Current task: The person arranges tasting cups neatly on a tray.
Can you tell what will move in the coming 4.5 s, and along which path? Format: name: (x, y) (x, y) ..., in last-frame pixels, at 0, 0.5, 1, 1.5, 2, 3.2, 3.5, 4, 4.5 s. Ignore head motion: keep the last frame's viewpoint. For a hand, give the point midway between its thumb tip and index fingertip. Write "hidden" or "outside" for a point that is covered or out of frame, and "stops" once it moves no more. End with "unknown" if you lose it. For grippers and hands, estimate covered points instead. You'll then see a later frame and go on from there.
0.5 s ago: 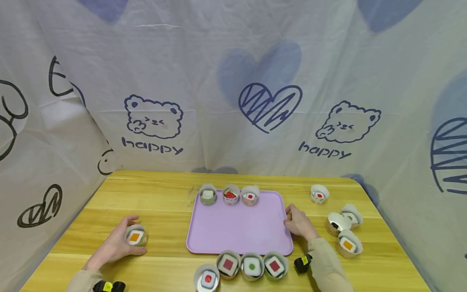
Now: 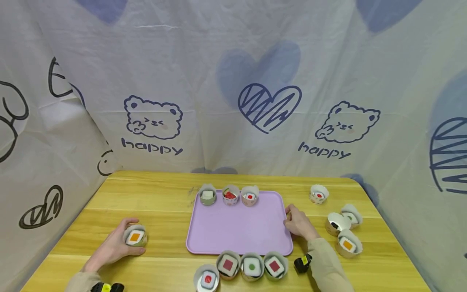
paper cup with orange-centered sushi: (136, 237) (145, 233) (163, 229) (176, 226) (186, 224) (219, 215) (223, 213) (228, 211) (236, 203)
left hand: (146, 230) (154, 228) (171, 224) (183, 221) (192, 217) (223, 210) (227, 209) (231, 208) (239, 201)

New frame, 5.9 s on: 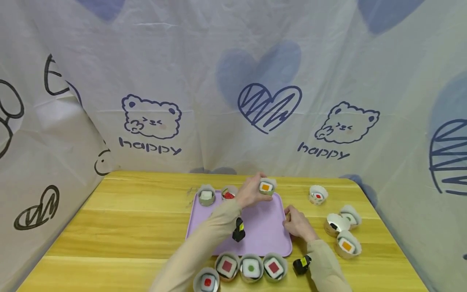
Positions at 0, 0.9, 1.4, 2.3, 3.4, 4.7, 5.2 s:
left hand: (266, 186) (268, 188) (267, 191) (267, 192) (251, 194) (192, 212) (191, 215)

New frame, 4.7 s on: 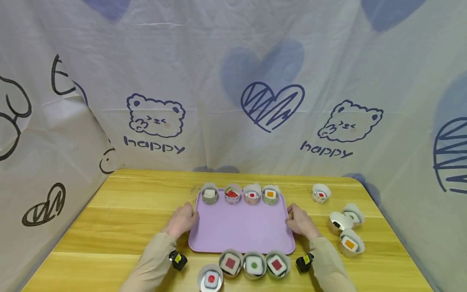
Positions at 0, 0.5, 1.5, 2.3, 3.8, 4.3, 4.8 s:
paper cup with red-centered sushi: (321, 194) (321, 194) (321, 194) hidden (319, 193) (316, 189) (307, 188)
right hand: (283, 213) (283, 213) (298, 186) (305, 180) (308, 188) (307, 182) (301, 179)

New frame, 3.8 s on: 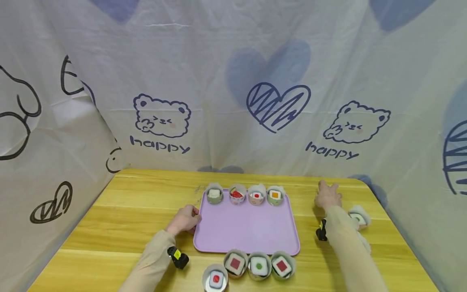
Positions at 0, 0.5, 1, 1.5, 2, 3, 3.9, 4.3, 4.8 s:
paper cup with red-centered sushi: (325, 194) (321, 190) (312, 189) (301, 190) (284, 196) (256, 199) (223, 206) (218, 209) (214, 211)
right hand: (313, 189) (312, 183) (306, 180) (295, 181) (277, 188) (250, 196) (220, 203) (213, 205) (210, 206)

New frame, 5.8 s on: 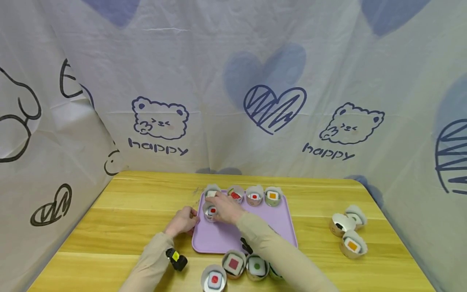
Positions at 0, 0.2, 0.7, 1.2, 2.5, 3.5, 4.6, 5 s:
right hand: (209, 205) (209, 206) (211, 205) (212, 204) (237, 189) (294, 183) (334, 188) (338, 194)

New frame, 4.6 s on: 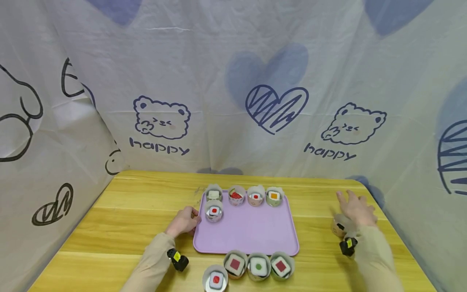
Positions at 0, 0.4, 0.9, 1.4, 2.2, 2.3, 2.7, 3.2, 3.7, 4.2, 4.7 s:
paper cup with green-centered sushi: hidden hidden hidden hidden hidden (357, 211) (357, 206) (354, 201) (344, 197) (325, 196) (304, 196)
right hand: (336, 188) (339, 194) (341, 203) (341, 211) (340, 210) (341, 208) (341, 204) (339, 198) (329, 194) (313, 192) (294, 192)

